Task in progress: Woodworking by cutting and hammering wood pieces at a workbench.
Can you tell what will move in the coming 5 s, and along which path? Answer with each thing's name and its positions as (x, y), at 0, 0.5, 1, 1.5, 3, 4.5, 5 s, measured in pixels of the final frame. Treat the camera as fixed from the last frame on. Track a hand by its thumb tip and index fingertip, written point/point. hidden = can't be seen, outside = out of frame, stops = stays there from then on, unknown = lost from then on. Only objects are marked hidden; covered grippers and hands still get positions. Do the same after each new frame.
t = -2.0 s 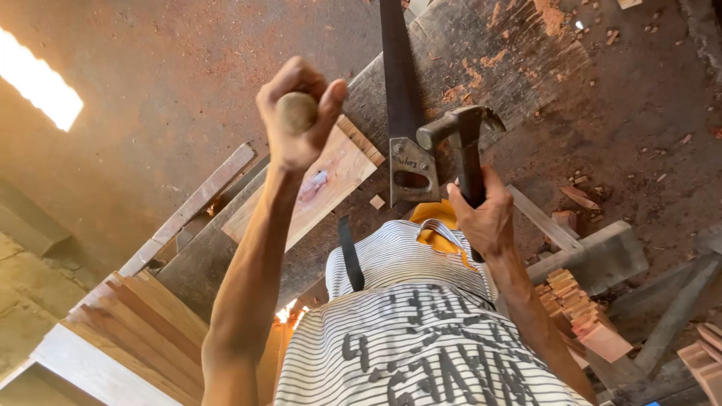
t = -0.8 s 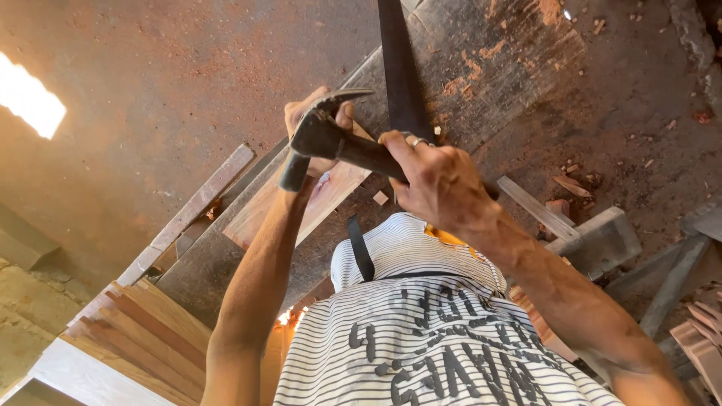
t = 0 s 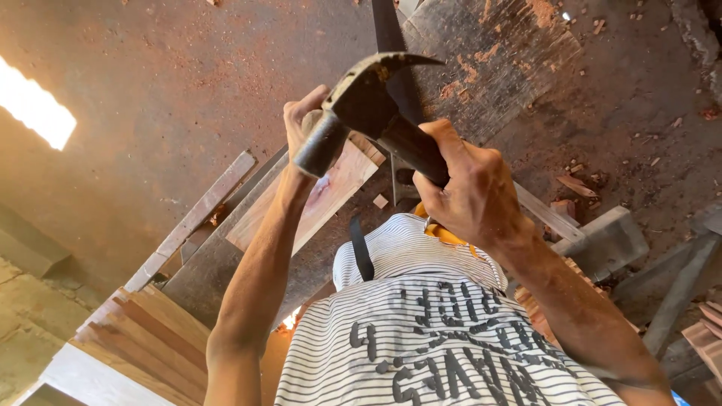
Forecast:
claw hammer with dark handle: (389, 126) (355, 144) (368, 123) (363, 129) (344, 146) (459, 104) (459, 104)
wide chisel with wooden handle: (312, 122) (286, 118) hidden hidden hidden (321, 129) (432, 134)
wooden board with tenon ends and a knot: (314, 192) (314, 192) (314, 192) (314, 192) (314, 192) (314, 192) (280, 192)
left hand: (348, 107)/(332, 117) (316, 84)/(316, 104) (349, 127)/(336, 97) (334, 108)/(329, 119) (334, 132)/(332, 126) (382, 232)/(397, 218) (350, 190)/(305, 133)
right hand: (422, 169)/(424, 132) (398, 169)/(393, 138) (400, 157)/(402, 127) (406, 165)/(403, 134) (388, 163)/(386, 136) (385, 172)/(354, 166) (436, 186)/(439, 152)

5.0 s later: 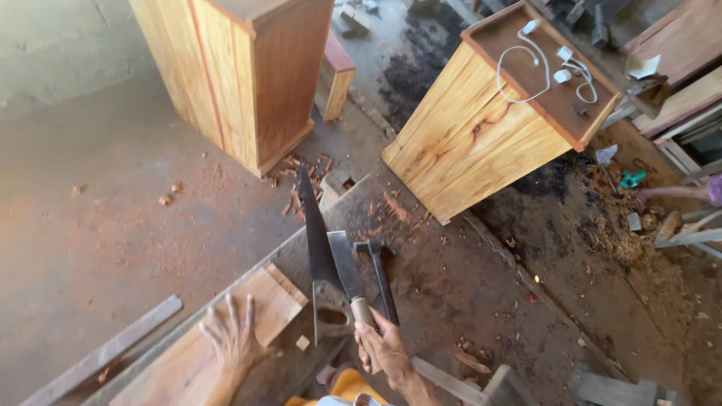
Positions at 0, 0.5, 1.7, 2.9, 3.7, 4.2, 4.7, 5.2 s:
wide chisel with wooden handle: (353, 289) (327, 338) (302, 351) (289, 333) (297, 345) (357, 306) (399, 332) (396, 334)
wooden board with tenon ends and a knot: (214, 347) (198, 379) (188, 377) (189, 375) (189, 383) (165, 371) (144, 388) (159, 395)
left hand: (279, 355)/(248, 298) (256, 384)/(242, 328) (258, 389)/(240, 336) (258, 389)/(241, 335) (263, 395)/(243, 338) (204, 359)/(205, 334) (145, 391)/(142, 393) (164, 372)/(132, 400)
right hand: (358, 326)/(358, 305) (348, 386)/(353, 346) (323, 386)/(326, 360) (305, 363)/(308, 336) (313, 375)/(315, 347) (363, 354)/(367, 333) (401, 380)/(406, 363) (391, 380)/(398, 364)

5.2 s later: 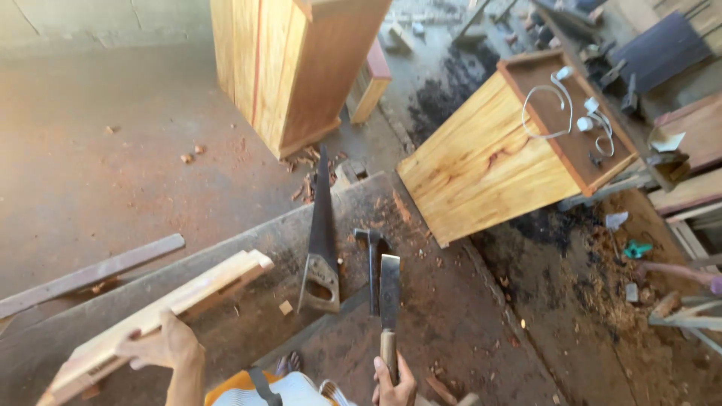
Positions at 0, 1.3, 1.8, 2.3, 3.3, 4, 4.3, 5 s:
claw hammer with dark handle: (373, 265) (373, 265) (373, 265) (373, 265) (373, 265) (373, 265) (378, 278) (336, 290)
wide chisel with wooden handle: (389, 319) (354, 330) (334, 314) (256, 300) outside (121, 295) (193, 257) (233, 282)
wooden board with tenon ends and a knot: (158, 327) (166, 286) (189, 315) (212, 307) (172, 383) (203, 348) stops
left hand: (164, 309)/(130, 328) (131, 264)/(152, 257) (202, 277)/(201, 275) (268, 351)/(289, 312) outside (151, 292)/(127, 277) (233, 253)/(221, 259) (269, 276)/(256, 283)
right hand: (378, 360)/(386, 348) (338, 382)/(350, 371) (323, 366)/(351, 329) (278, 336)/(292, 304) (243, 336)/(256, 311) (369, 281)/(386, 266) (371, 298)/(389, 288) (327, 322)/(335, 320)

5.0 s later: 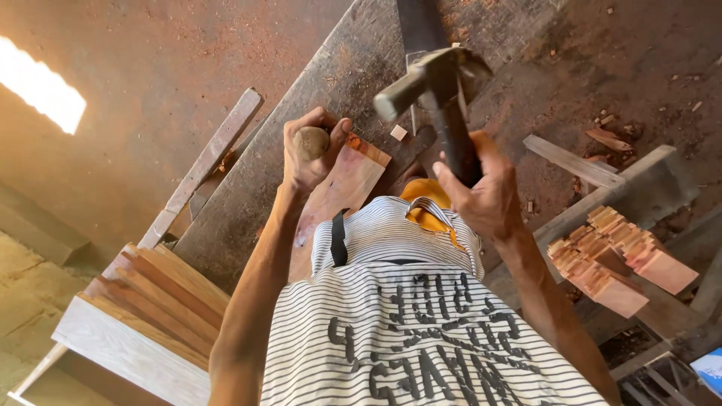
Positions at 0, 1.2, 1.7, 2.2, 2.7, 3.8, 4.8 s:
claw hammer with dark handle: (448, 116) (382, 190) (365, 158) (367, 167) (389, 178) (419, 233) (385, 190)
wide chisel with wooden handle: (310, 143) hidden hidden hidden hidden (347, 177) hidden
left hand: (349, 122)/(338, 134) (344, 143)/(342, 136) (328, 139)/(333, 132) (349, 155)/(348, 143) (331, 151)/(337, 143) (376, 155)/(373, 158) (379, 156)/(376, 151)
right hand: (443, 165)/(454, 160) (408, 197)/(406, 173) (415, 190)/(415, 172) (423, 180)/(418, 176) (438, 198)/(439, 179) (445, 226)/(457, 212) (442, 203)/(431, 184)

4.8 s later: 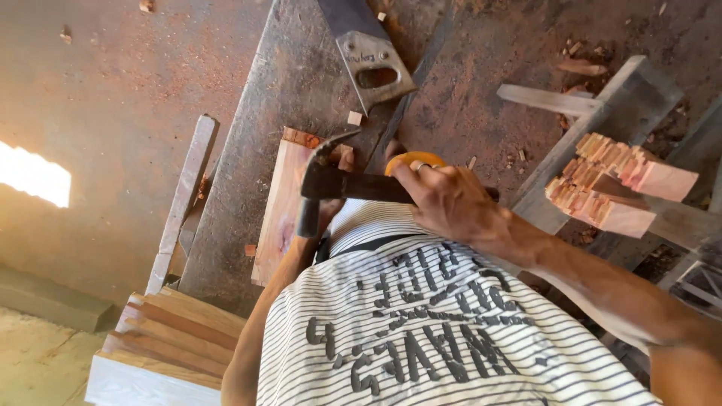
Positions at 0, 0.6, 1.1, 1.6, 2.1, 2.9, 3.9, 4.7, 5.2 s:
claw hammer with dark handle: (359, 186) (393, 218) (388, 220) (375, 202) (357, 162) (337, 154) (303, 170) (469, 6) (472, 11)
wide chisel with wooden handle: hidden hidden (337, 183) (308, 176) (280, 169) (268, 173) hidden (229, 201) (364, 154)
left hand: (349, 154)/(345, 150) (349, 162)/(351, 164) (365, 164)/(355, 169) (362, 167)/(355, 172) (319, 147)/(313, 150) (306, 154)/(299, 160) (302, 170)/(299, 169) (291, 211)/(259, 202) (375, 226)/(324, 202)
right hand: (417, 187)/(402, 171) (444, 202)/(437, 182) (431, 216)/(425, 193) (424, 212)/(423, 193) (419, 187)/(409, 157) (397, 178)/(390, 150) (370, 185)/(354, 160) (460, 39)/(476, 15) (362, 200)/(359, 171)

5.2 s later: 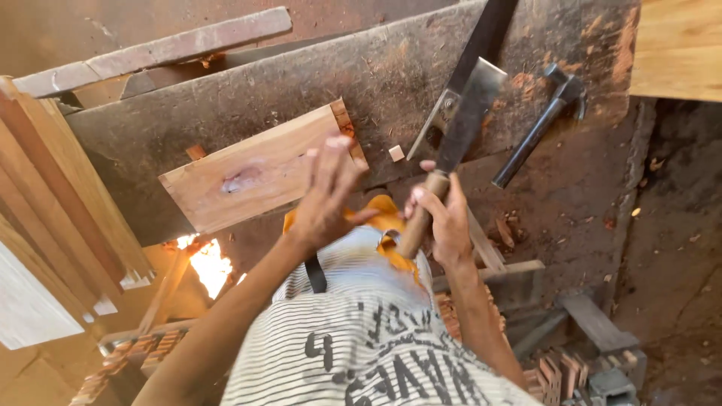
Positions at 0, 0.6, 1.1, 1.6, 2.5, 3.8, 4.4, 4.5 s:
wide chisel with wooden handle: (447, 161) (432, 204) (371, 165) (370, 164) (426, 224) (402, 208) (379, 152) (393, 163)
left hand: (376, 218)/(362, 166) (330, 175)/(324, 114) (342, 186)/(328, 126) (339, 186)/(329, 128) (349, 184)/(332, 124) (342, 183)/(333, 125) stops
right hand: (416, 195)/(422, 168) (427, 261)/(438, 230) (381, 206)/(388, 175) (381, 202)/(387, 171) (446, 270)/(448, 237) (419, 250)/(420, 219) (387, 194)/(392, 164) (407, 214)/(412, 182)

